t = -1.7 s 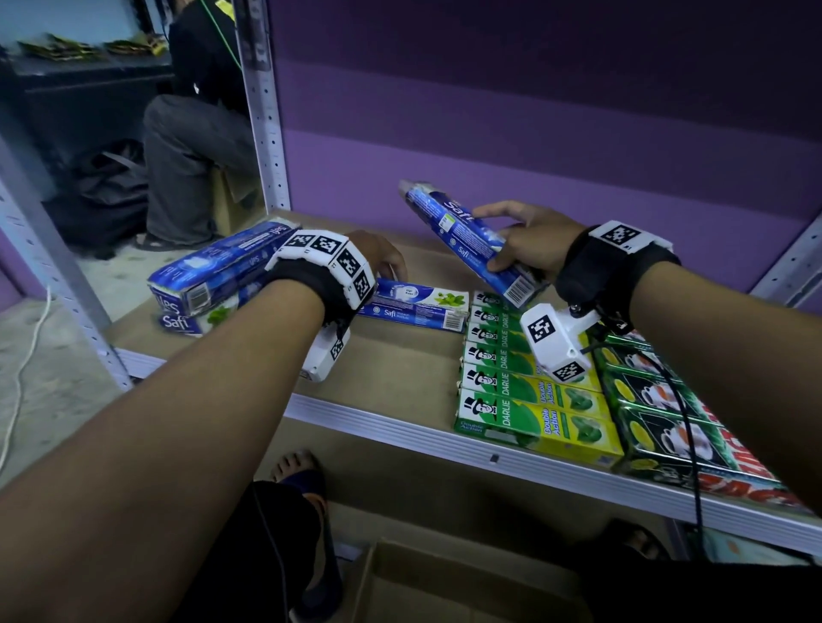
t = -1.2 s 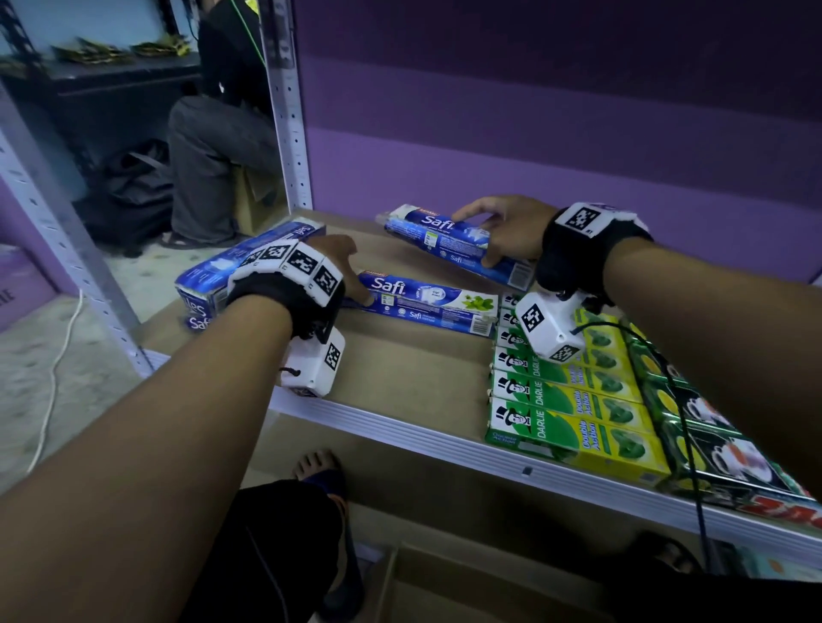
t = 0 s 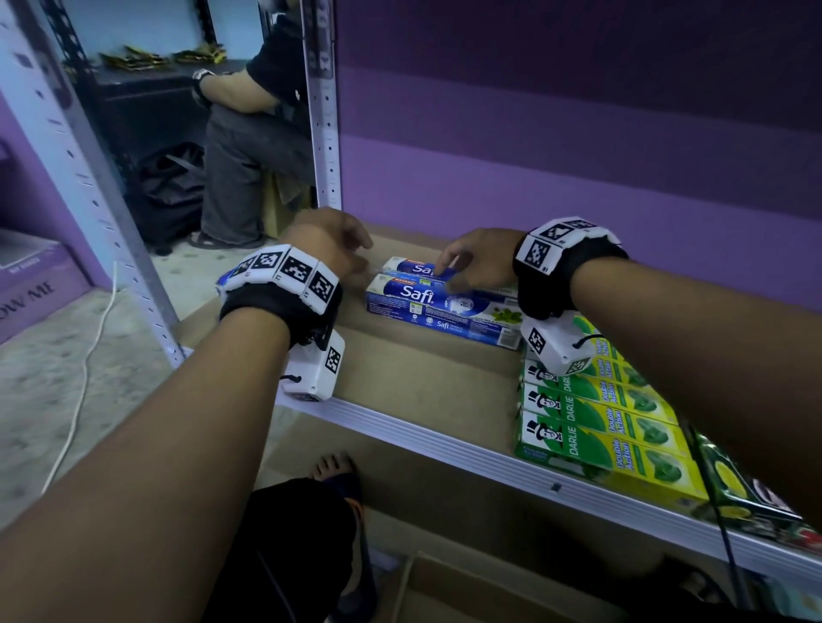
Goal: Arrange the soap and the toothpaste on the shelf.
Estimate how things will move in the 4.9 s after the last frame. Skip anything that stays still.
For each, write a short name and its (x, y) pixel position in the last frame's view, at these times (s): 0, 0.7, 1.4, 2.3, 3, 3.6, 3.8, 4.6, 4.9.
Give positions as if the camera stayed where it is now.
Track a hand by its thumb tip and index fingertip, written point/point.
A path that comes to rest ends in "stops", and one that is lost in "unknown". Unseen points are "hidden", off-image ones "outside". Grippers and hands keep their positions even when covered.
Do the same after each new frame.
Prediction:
blue Safi toothpaste box: (280, 266) (302, 252) (374, 286) (413, 262) (441, 300) (418, 325) (418, 331) (435, 341) (435, 341)
blue Safi toothpaste box: (289, 310) (289, 310) hidden hidden (297, 279) (322, 342) (321, 345) (371, 375) (391, 383)
left hand: (362, 263)/(363, 248) (306, 277)/(281, 251) (360, 255)/(368, 286) (384, 263)/(391, 255) (298, 307)/(282, 277) (332, 351)/(307, 351) (317, 318)/(300, 303) (340, 339)/(302, 316) (363, 356)/(315, 333)
right hand: (443, 291)/(437, 277) (453, 312)/(438, 287) (435, 296)/(423, 232) (440, 232)/(445, 232) (421, 273)/(412, 240) (404, 307)/(384, 277) (400, 322)/(382, 296) (453, 290)/(450, 271) (455, 293)/(446, 270)

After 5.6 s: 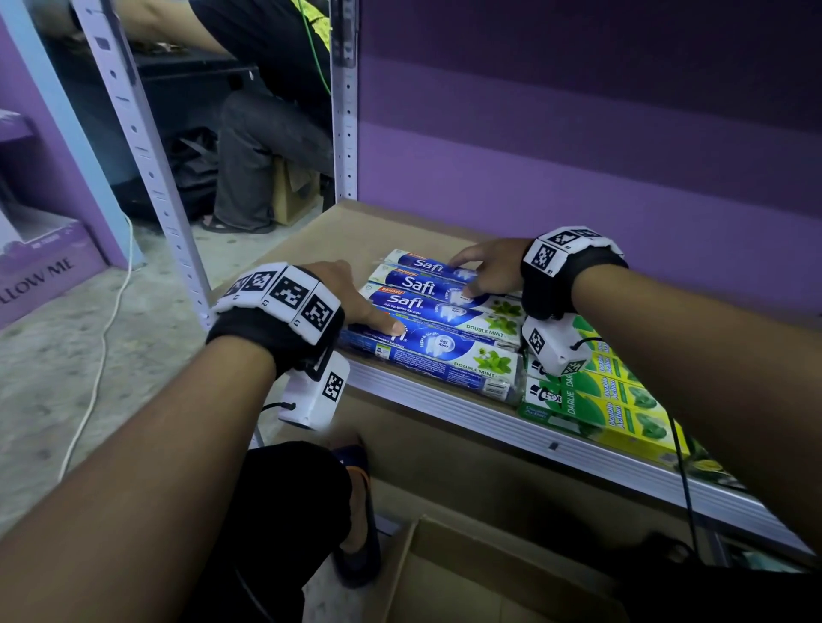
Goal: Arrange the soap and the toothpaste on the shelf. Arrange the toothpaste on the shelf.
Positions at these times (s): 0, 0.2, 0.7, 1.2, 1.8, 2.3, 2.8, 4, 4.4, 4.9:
blue Safi toothpaste box: (443, 271) (445, 270) (462, 264) stops
blue Safi toothpaste box: (430, 351) (435, 352) outside stops
left hand: (400, 330)/(347, 299) (403, 331)/(362, 291) (477, 291)/(449, 278) (663, 353)/(626, 332) (650, 342)/(626, 328) (604, 307)/(584, 312) (641, 295)/(605, 300) outside unknown
right hand: (463, 292)/(448, 264) (468, 292)/(449, 265) (589, 288)/(555, 275) outside/(775, 353) (744, 379)/(711, 353) (660, 313)/(646, 312) (734, 287)/(706, 303) unknown

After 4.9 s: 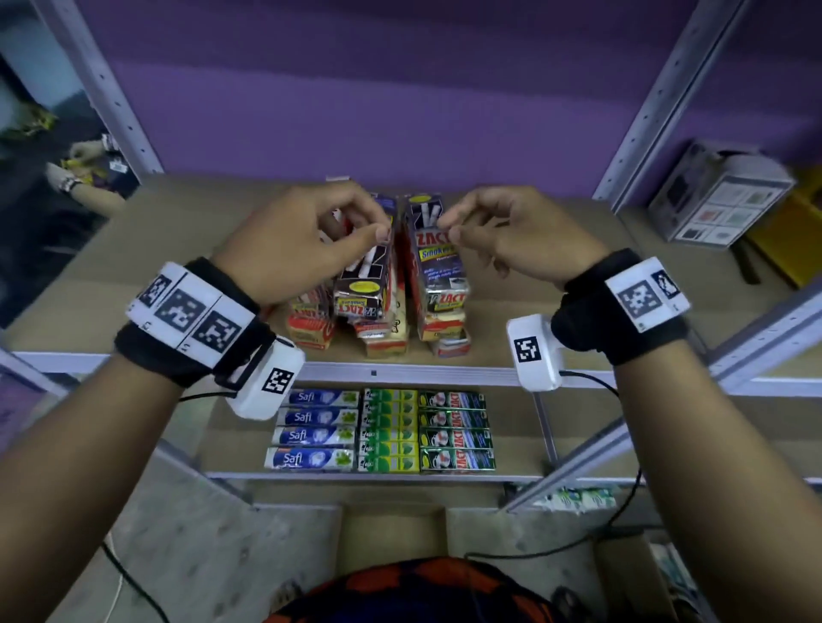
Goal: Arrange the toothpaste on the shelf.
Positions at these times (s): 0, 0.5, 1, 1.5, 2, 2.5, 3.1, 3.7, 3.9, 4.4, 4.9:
black Zact Smokers toothpaste box: (435, 253) (433, 251) (443, 248) (499, 230) (565, 233) (660, 209) (624, 248) (549, 287) (550, 295) (548, 294) (544, 277)
black Zact Smokers toothpaste box: (367, 259) (366, 257) (368, 257) (380, 254) (438, 224) (583, 255) (594, 330) (575, 329) (575, 332) (570, 329) (577, 313)
left hand: (387, 228)/(386, 226) (350, 246)/(379, 232) (391, 242)/(366, 226) (397, 265)/(382, 215) (432, 243)/(435, 184) (531, 263)/(572, 231) (533, 332)/(552, 310) (482, 314)/(486, 301) (488, 316)/(486, 305) (503, 321)/(487, 303) (506, 279)/(491, 279)
right hand: (454, 230)/(447, 227) (414, 244)/(430, 220) (421, 247)/(442, 212) (485, 240)/(502, 194) (553, 247)/(564, 194) (645, 234)/(668, 164) (621, 274)/(610, 212) (548, 298)/(509, 268) (560, 296)/(510, 283) (542, 336)/(521, 291) (536, 315)/(514, 272)

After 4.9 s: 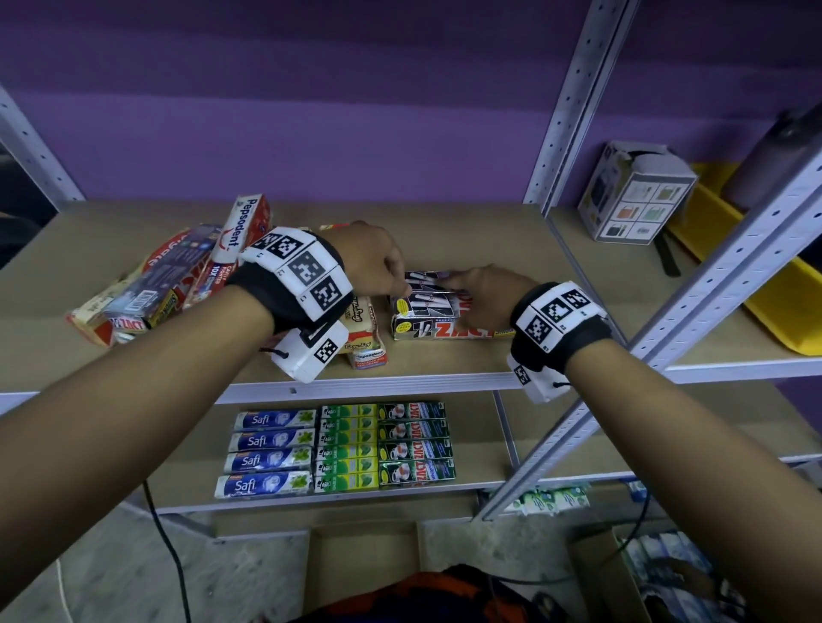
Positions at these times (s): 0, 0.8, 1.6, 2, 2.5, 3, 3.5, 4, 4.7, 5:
black Zact Smokers toothpaste box: (443, 283) (435, 245) (420, 237) stops
black Zact Smokers toothpaste box: (450, 317) (444, 268) (395, 262) stops
black Zact Smokers toothpaste box: (167, 279) (167, 279) (167, 279) (167, 279) (167, 279) (168, 279) (177, 283) (169, 281) (117, 272) (119, 266)
black Zact Smokers toothpaste box: hidden hidden hidden hidden outside outside outside outside (104, 290) (133, 292)
red and white Pepsodent toothpaste box: (231, 253) (231, 253) (231, 253) (231, 253) (207, 271) (237, 263) (284, 271) (296, 276) (310, 282) (310, 282)
left hand: (413, 287)/(402, 288) (408, 280)/(403, 280) (274, 242)/(283, 239) (150, 236)/(160, 235) (133, 262)/(146, 258) (180, 272)/(179, 254) (194, 278)/(191, 243) (182, 271)/(177, 237) (116, 257)/(124, 245) (114, 248)/(122, 233)
right hand: (456, 321)/(435, 279) (452, 282)/(435, 243) (367, 241)/(359, 227) (254, 230)/(247, 208) (180, 239)/(215, 242) (233, 243)/(241, 243) (285, 231)/(291, 231) (283, 234)/(272, 228) (259, 285)/(212, 272) (260, 285)/(217, 269)

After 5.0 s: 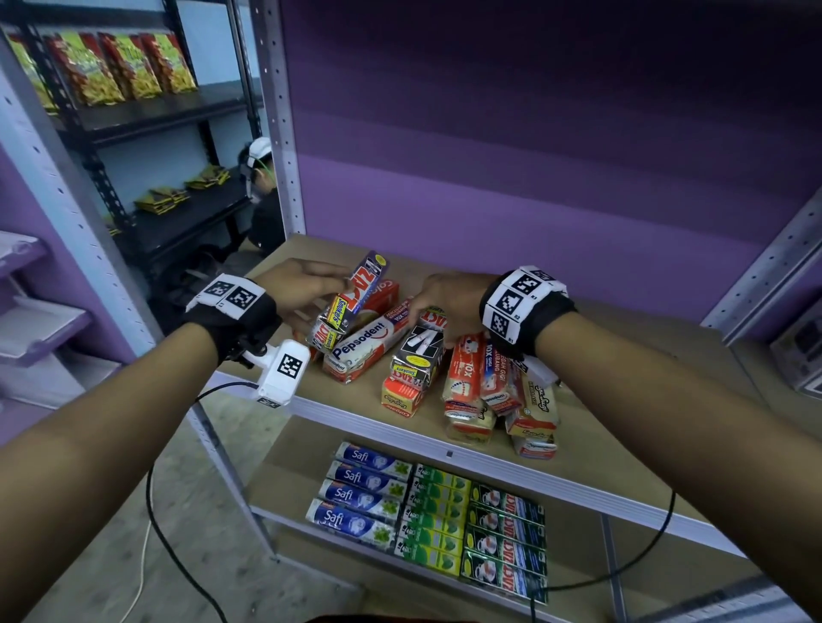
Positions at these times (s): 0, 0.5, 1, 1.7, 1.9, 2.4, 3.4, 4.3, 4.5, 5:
black Zact Smokers toothpaste box: (651, 358) (651, 358) (651, 358) (651, 358) (651, 358) (651, 358) (651, 358) (651, 358) (651, 358) (629, 355)
black Zact Smokers toothpaste box: (349, 302) (376, 269) (486, 220) (561, 251) (556, 255) (561, 269) (644, 387) (634, 469) (636, 470) (645, 472)
black Zact Smokers toothpaste box: (421, 347) (458, 261) (625, 209) (656, 382) (644, 402) (634, 406) (679, 422) stops
left hand: (353, 288)/(358, 277) (377, 259)/(376, 239) (475, 236)/(475, 201) (550, 254)/(557, 226) (543, 253)/(555, 231) (545, 261)/(563, 242) (634, 368)/(641, 364) (595, 472)/(619, 429) stops
right hand: (447, 346)/(413, 322) (467, 285)/(450, 246) (597, 227)/(596, 196) (636, 388)/(629, 363) (625, 409)/(612, 382) (623, 410)/(611, 394) (703, 418)/(699, 364) (687, 506)/(674, 446) (688, 483)/(675, 445) (625, 357)/(630, 333)

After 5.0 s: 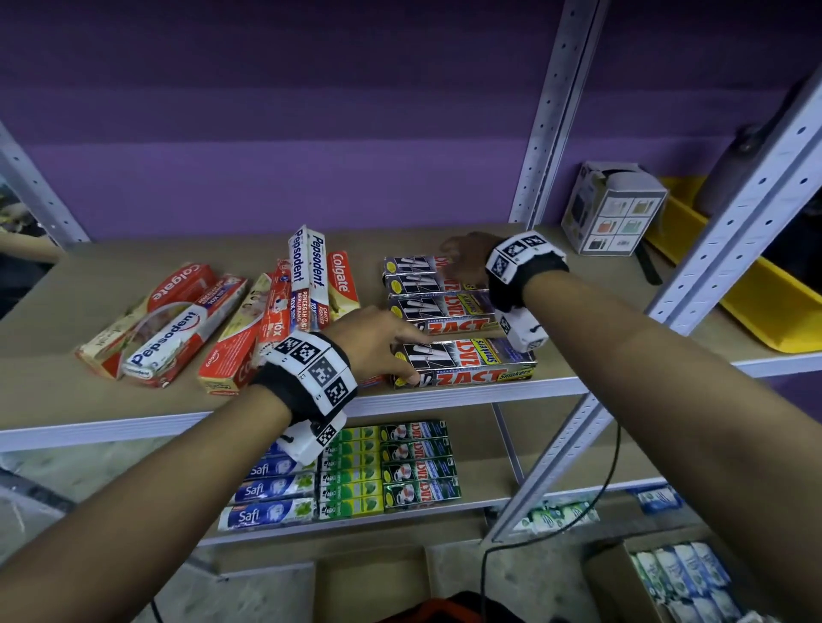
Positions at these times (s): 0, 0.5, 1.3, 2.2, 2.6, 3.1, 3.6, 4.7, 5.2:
black Zact Smokers toothpaste box: (430, 266) (429, 264) (430, 281) (436, 282) (440, 283) (424, 282) (424, 282) (424, 282) hidden
black Zact Smokers toothpaste box: (439, 284) (437, 283) (437, 300) (443, 301) (435, 311) stops
black Zact Smokers toothpaste box: (448, 312) (446, 311) (450, 324) (454, 324) (450, 330) (450, 330) (450, 330) (450, 330) hidden
red and white Pepsodent toothpaste box: (308, 283) (308, 283) (308, 283) (308, 283) (308, 283) (308, 283) (290, 294) (316, 273) (292, 284)
red and white Pepsodent toothpaste box: (279, 310) (279, 310) (279, 310) (279, 310) (279, 310) (279, 310) (279, 310) (280, 318) (253, 310)
left hand: (420, 380)/(433, 336) (421, 381)/(429, 339) (421, 379)/(427, 340) (426, 376)/(433, 345) (434, 373)/(434, 345) (334, 292)/(341, 287) (246, 296)/(256, 289) (312, 308)/(282, 285) (272, 305)/(258, 264)
right hand: (437, 269)/(442, 246) (438, 282)/(438, 250) (435, 288)/(439, 270) (448, 292)/(447, 272) (450, 291)/(447, 275) (422, 280)/(413, 290) (303, 270)/(306, 243) (329, 270)/(334, 246) (310, 281)/(313, 255)

